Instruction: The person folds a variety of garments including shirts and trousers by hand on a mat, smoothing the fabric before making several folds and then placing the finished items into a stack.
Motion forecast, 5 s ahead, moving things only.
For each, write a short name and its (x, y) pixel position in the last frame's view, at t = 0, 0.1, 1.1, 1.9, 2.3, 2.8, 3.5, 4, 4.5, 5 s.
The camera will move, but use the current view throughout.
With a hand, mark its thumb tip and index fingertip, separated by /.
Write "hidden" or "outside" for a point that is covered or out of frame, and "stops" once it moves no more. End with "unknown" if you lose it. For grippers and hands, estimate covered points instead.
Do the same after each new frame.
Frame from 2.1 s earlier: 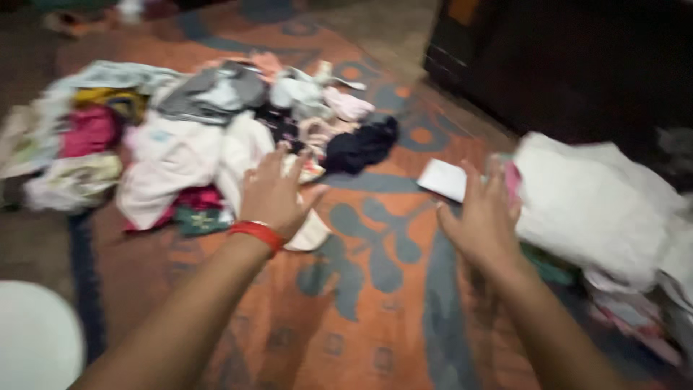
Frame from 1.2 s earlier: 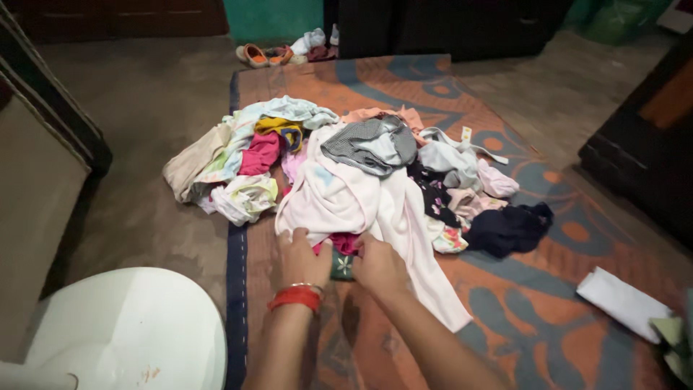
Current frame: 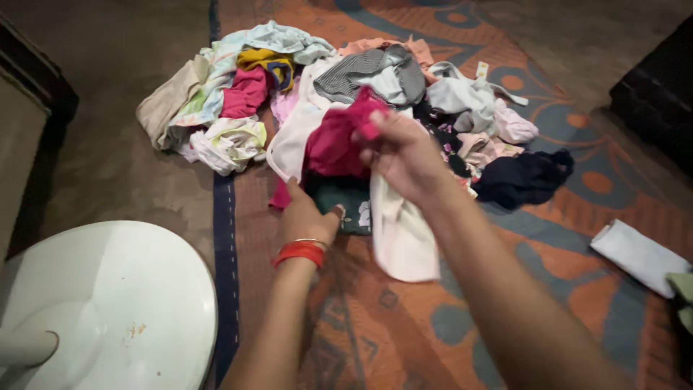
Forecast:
bright pink bunny T-shirt: (341, 139) (355, 128) (529, 297) (464, 364) (490, 386) (472, 374) (463, 375) (489, 333) (489, 333) (473, 318)
left hand: (338, 209)/(289, 179) (340, 204)/(294, 174) (358, 198)/(369, 193) (392, 294)/(361, 265) (417, 293)/(388, 244) (418, 340)/(416, 327) (428, 312)/(420, 293) (428, 299)/(414, 270) (402, 327)/(392, 290) (369, 286)/(366, 271)
right hand: (383, 122)/(372, 121) (424, 111)/(406, 110) outside (535, 347)/(544, 320) (581, 372)/(587, 353) (422, 224)/(441, 205) (491, 308)/(506, 276) (522, 348)/(534, 303) (534, 349)/(562, 318) (542, 350)/(575, 331)

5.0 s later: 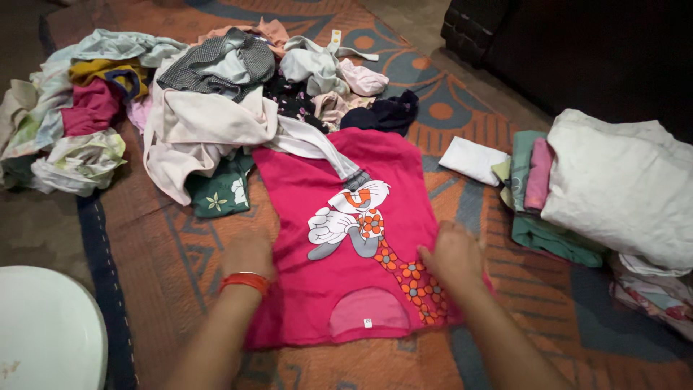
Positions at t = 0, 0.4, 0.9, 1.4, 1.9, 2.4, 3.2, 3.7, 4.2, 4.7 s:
bright pink bunny T-shirt: (352, 244) (316, 231) (330, 252) (392, 179) (326, 207) (325, 213) (340, 220) (342, 217) (344, 229) (340, 227)
left hand: (266, 251)/(261, 239) (344, 248)/(339, 236) (293, 234)/(294, 210) (204, 138)/(220, 128) (317, 254)/(295, 198) (321, 311)/(288, 240) (257, 255)/(255, 252) (275, 260)/(255, 224) (278, 292)/(278, 276) (289, 185)/(294, 171)
right hand: (420, 252)/(443, 229) (374, 245)/(368, 218) (431, 198)/(419, 197) (574, 157)/(593, 142) (417, 231)/(437, 191) (417, 249)/(409, 223) (485, 264)/(480, 269) (459, 224)/(474, 231) (452, 263)/(465, 261) (398, 180)/(384, 158)

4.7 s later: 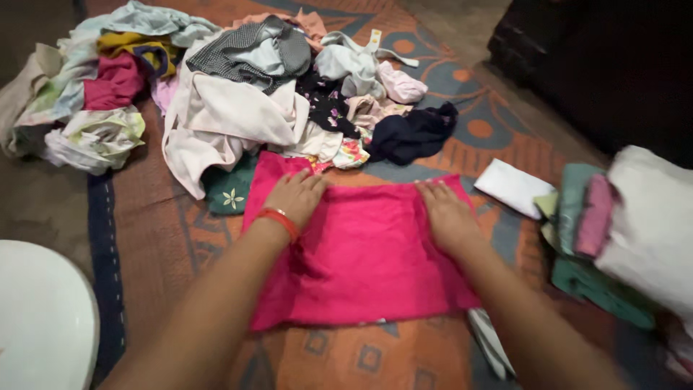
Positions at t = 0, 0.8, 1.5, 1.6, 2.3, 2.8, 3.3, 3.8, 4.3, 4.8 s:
bright pink bunny T-shirt: (363, 249) (381, 255) (357, 276) (333, 284) (325, 265) (425, 237) outside outside outside outside
left hand: (313, 196)/(320, 181) (328, 291)/(304, 265) (470, 296)/(438, 255) (414, 236)/(402, 226) (287, 253)/(258, 248) (431, 262)/(405, 217) (588, 199)/(524, 158) outside outside (495, 219)/(485, 156)
right hand: (433, 206)/(421, 179) (478, 295)/(513, 258) (465, 243)/(469, 229) (424, 250)/(432, 216) (382, 271)/(395, 254) (438, 231)/(415, 225) outside/(656, 192) outside outside outside

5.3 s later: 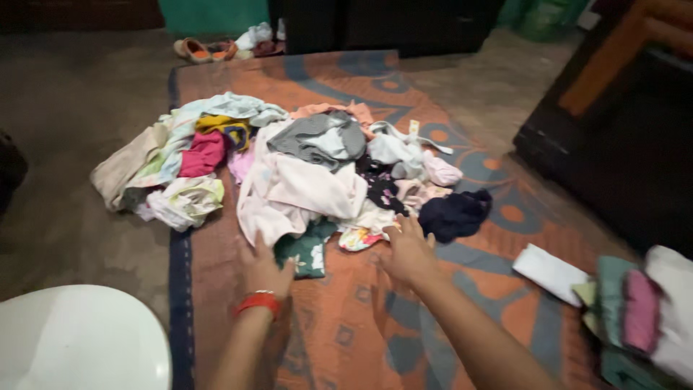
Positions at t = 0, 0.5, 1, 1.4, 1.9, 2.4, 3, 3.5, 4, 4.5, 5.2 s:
pale pink fleece garment: (298, 193) (262, 184) (290, 211) (301, 234) (292, 211) (258, 176) (261, 204) stops
black-and-white checked top: (317, 139) (317, 139) (317, 139) (317, 139) (306, 137) (407, 176) (391, 325) (459, 301) (467, 297) (434, 306) (429, 261)
left hand: (295, 260)/(256, 227) (280, 239)/(266, 240) (259, 215)/(254, 223) (295, 256)/(277, 258) (367, 329)/(381, 280) (276, 224)/(271, 213) (377, 371)/(329, 317) (367, 342)/(357, 310) (376, 348)/(393, 297) (378, 303)/(376, 274) (431, 277)/(409, 224)
right hand: (382, 257)/(387, 229) (309, 218)/(310, 206) (392, 276)/(383, 320) (407, 300)/(415, 298) (324, 165)/(350, 129) (457, 176)/(444, 174) (438, 368)/(444, 321) (532, 323)/(539, 285) (442, 347)/(448, 315) (506, 346)/(488, 308) (455, 286)/(459, 245)

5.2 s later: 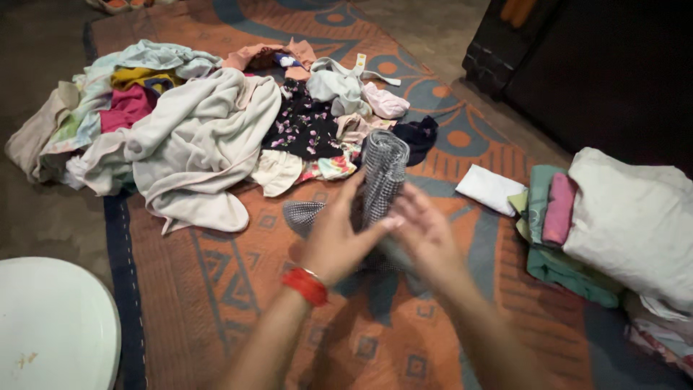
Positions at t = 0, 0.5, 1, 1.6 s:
black-and-white checked top: (379, 200) (368, 238) (385, 254) (378, 256)
left hand: (373, 211)/(352, 162) (349, 191)/(359, 179) (356, 223)/(358, 212) (363, 299)/(345, 272)
right hand: (399, 220)/(406, 183) (385, 263)/(386, 235) (416, 221)/(408, 213) (398, 283)/(407, 280)

